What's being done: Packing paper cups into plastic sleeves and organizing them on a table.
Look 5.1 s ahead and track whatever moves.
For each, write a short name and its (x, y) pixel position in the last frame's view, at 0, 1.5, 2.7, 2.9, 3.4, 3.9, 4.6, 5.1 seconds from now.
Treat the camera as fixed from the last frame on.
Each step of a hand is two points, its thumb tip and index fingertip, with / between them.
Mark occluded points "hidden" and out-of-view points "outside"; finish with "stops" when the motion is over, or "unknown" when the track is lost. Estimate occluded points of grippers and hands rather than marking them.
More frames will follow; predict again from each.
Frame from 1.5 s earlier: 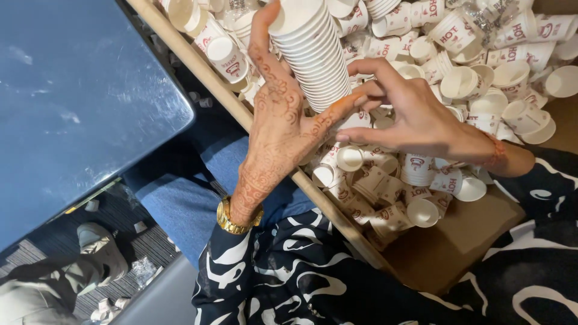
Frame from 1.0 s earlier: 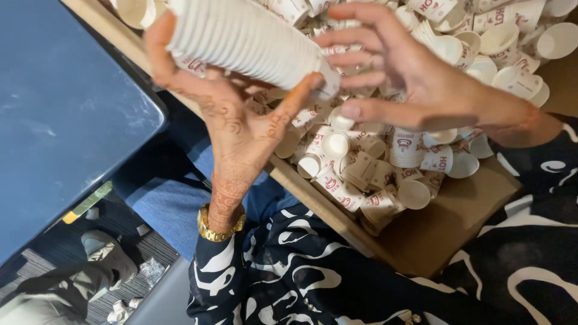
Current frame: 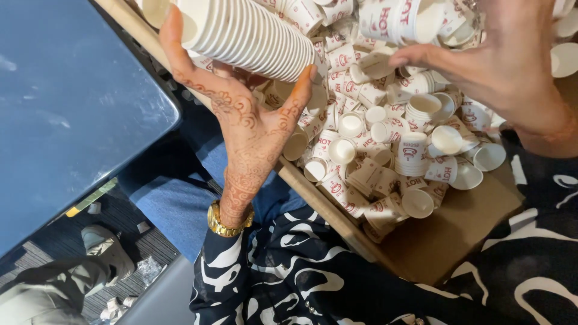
tall stack of white paper cups: (248, 38) (236, 75) (43, 158) (63, 162) stops
single white paper cup with red print: hidden hidden hidden hidden hidden (352, 126) outside (15, 166)
left hand: (307, 75)/(177, 55) (290, 82)/(178, 41) (19, 158)/(84, 114) (13, 165)/(95, 112) (156, 152)/(193, 135) (330, 160)/(312, 116) (39, 170)/outside (38, 181)/outside

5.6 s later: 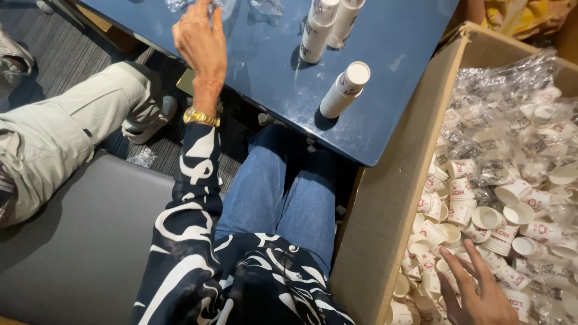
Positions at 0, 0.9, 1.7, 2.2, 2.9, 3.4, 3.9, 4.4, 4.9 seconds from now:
tall stack of white paper cups: (343, 91) (343, 91) (343, 91) (343, 91) (343, 91) (348, 97) (319, 91) (312, 119) (292, 129)
clear plastic sleeve: (194, 5) (284, 101) (374, 115) (383, 71) (346, 91) (347, 97) (316, 91) (310, 117) (291, 127)
left hand: (218, 11)/(209, 2) (159, 78)/(245, 56) (347, 76)/(346, 76) (333, 66)/(329, 87) (321, 99)/(310, 93) (352, 114)/(340, 84) (305, 99)/(311, 87) (319, 155)/(314, 157) (300, 150)/(301, 125)
right hand: (442, 276)/(445, 251) (386, 68)/(379, 65) (393, 71)/(381, 71) (377, 75)/(374, 68) (352, 118)/(369, 89) (342, 115)/(350, 87) (327, 134)/(338, 85) (327, 130)/(334, 94) (303, 146)/(304, 118)

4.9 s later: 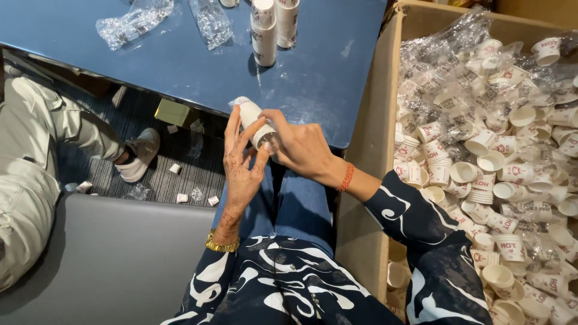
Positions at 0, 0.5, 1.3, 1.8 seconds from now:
tall stack of white paper cups: (256, 125) (234, 119) (241, 117) (258, 84)
clear plastic sleeve: (255, 124) (234, 117) (240, 116) (256, 83)
left hand: (267, 145)/(263, 120) (235, 136)/(236, 119) (252, 122)/(240, 110) (295, 114)/(272, 95)
right hand: (269, 140)/(265, 113) (255, 149)/(246, 139) (265, 135)/(272, 116) (291, 106)/(280, 79)

